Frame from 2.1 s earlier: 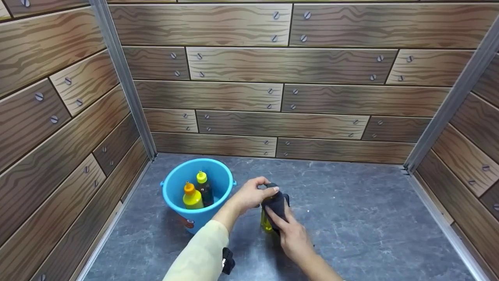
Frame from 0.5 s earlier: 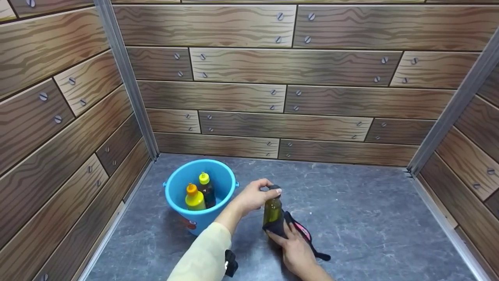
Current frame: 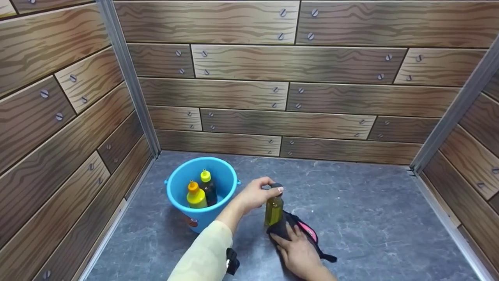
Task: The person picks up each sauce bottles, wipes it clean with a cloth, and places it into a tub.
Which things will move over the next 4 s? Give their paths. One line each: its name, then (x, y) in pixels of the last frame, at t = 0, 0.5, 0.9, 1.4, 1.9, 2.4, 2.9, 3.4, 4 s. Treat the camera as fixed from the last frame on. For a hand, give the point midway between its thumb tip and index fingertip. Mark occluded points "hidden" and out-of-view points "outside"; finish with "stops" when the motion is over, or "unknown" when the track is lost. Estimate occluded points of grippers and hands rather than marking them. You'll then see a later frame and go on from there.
black and pink cloth: (296, 230) (301, 232) (304, 233) (300, 220) (289, 212) (287, 209) (284, 207) (281, 208) (282, 211)
right hand: (279, 242) (289, 246) (298, 245) (302, 233) (291, 223) (286, 219) (283, 217) (281, 219) (281, 222)

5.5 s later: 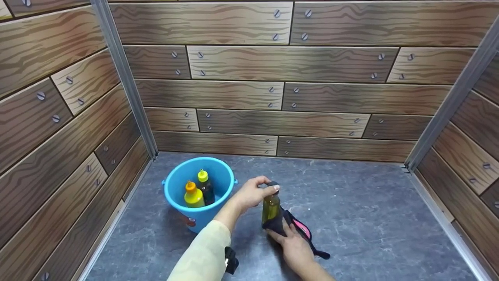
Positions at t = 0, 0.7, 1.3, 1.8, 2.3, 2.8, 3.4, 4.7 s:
black and pink cloth: (288, 226) (296, 226) (311, 227) (310, 227) (311, 227) (311, 227) (310, 226) (282, 208)
right hand: (280, 238) (289, 238) (305, 237) (305, 237) (306, 238) (306, 238) (305, 236) (283, 218)

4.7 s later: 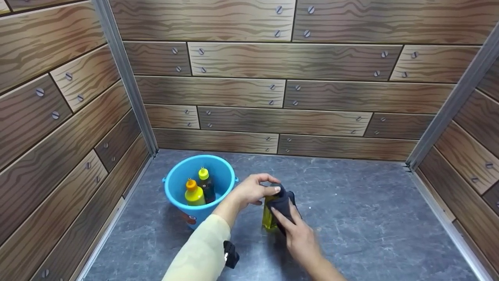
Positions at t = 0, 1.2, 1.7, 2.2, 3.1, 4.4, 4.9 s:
black and pink cloth: (283, 207) (278, 210) (278, 214) (282, 221) (289, 226) (306, 221) (303, 212)
right hand: (284, 217) (278, 221) (277, 227) (276, 231) (280, 240) (303, 233) (304, 225)

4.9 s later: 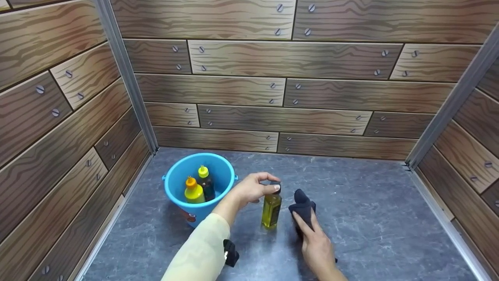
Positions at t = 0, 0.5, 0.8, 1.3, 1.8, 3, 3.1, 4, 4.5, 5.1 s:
black and pink cloth: (302, 211) (289, 207) (284, 207) (279, 204) (277, 206) (282, 219) (283, 220) (288, 223) (301, 221) (315, 219)
right hand: (303, 223) (291, 219) (285, 218) (278, 215) (278, 218) (276, 229) (277, 231) (280, 237) (295, 233) (311, 230)

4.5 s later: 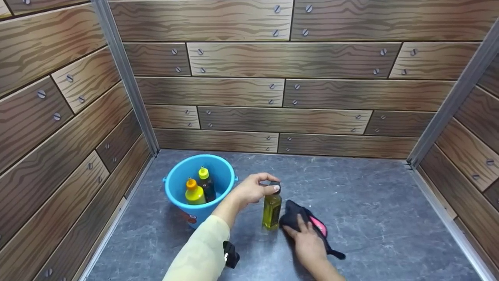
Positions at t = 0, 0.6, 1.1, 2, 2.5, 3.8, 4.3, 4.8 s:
black and pink cloth: (302, 221) (316, 219) (317, 220) (316, 220) (316, 220) (286, 203) (277, 203) (275, 201)
right hand: (296, 233) (312, 231) (312, 231) (312, 232) (312, 233) (290, 216) (278, 214) (276, 211)

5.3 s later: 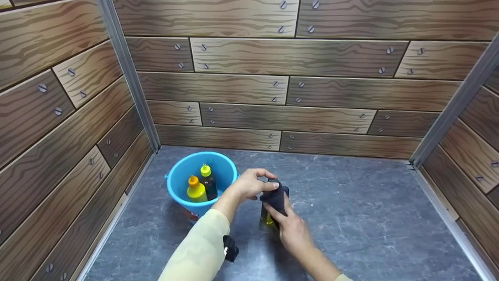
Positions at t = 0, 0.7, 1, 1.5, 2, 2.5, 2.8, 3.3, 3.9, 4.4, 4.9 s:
black and pink cloth: (276, 201) (277, 207) (276, 209) (278, 213) (283, 219) (286, 221) (288, 221) (293, 219) (296, 211) (286, 201) (278, 200)
right hand: (277, 213) (277, 219) (275, 221) (276, 224) (276, 230) (276, 233) (280, 234) (287, 233) (296, 222) (289, 215) (280, 212)

